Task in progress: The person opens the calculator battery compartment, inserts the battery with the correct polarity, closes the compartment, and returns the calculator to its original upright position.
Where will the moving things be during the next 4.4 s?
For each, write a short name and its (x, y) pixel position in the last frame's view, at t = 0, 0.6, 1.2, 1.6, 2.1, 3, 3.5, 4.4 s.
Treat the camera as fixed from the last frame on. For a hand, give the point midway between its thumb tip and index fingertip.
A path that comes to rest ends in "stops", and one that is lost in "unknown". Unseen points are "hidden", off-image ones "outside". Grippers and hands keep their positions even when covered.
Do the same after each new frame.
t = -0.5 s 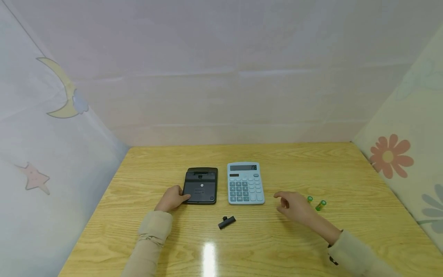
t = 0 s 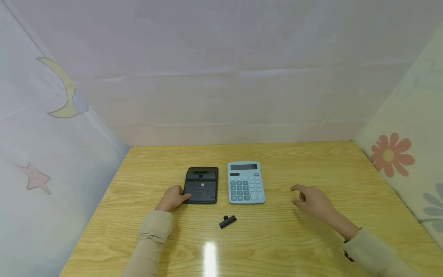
green battery: (310, 199) (310, 199) (310, 199) (309, 196) (307, 196) (292, 188) (288, 186) (266, 183)
right hand: (297, 197) (309, 195) (309, 198) (309, 198) (309, 200) (294, 192) (289, 188) (268, 180)

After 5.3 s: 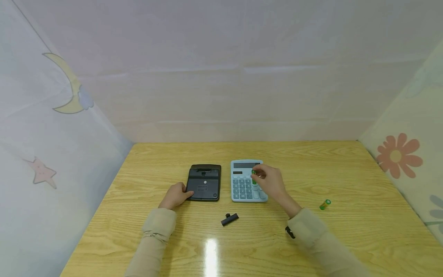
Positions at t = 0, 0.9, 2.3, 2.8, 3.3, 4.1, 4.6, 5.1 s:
green battery: (254, 177) (237, 167) (209, 164) (203, 165) (201, 167) hidden hidden hidden
right hand: (256, 174) (240, 169) (211, 164) (206, 165) (204, 166) (202, 170) stops

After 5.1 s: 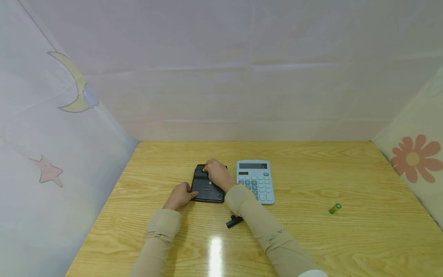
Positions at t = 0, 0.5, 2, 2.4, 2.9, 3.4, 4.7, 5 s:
right hand: (210, 171) (211, 173) (218, 174) (223, 177) (225, 183) (230, 191) (242, 221) (240, 222)

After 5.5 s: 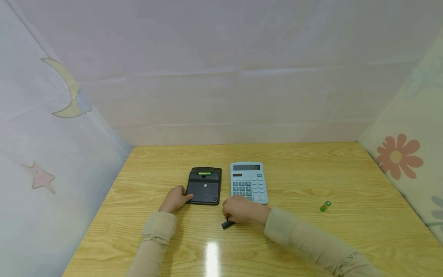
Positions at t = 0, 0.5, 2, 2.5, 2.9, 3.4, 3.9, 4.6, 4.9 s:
black battery cover: (229, 223) (229, 221) (221, 195) (221, 187) (220, 181) (217, 176) (214, 172) (207, 170) (205, 170)
right hand: (234, 222) (232, 219) (224, 194) (223, 189) (222, 185) (218, 178) (216, 174) (210, 173) (207, 172)

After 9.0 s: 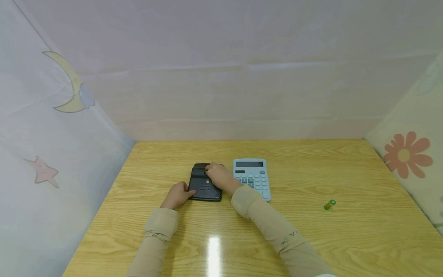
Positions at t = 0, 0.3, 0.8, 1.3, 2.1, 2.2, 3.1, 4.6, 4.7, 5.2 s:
left hand: (195, 193) (195, 194) (195, 193) (195, 193) (195, 194) (194, 194) (192, 181) (196, 177) stops
right hand: (212, 175) (212, 175) (214, 173) (216, 173) (222, 175) stops

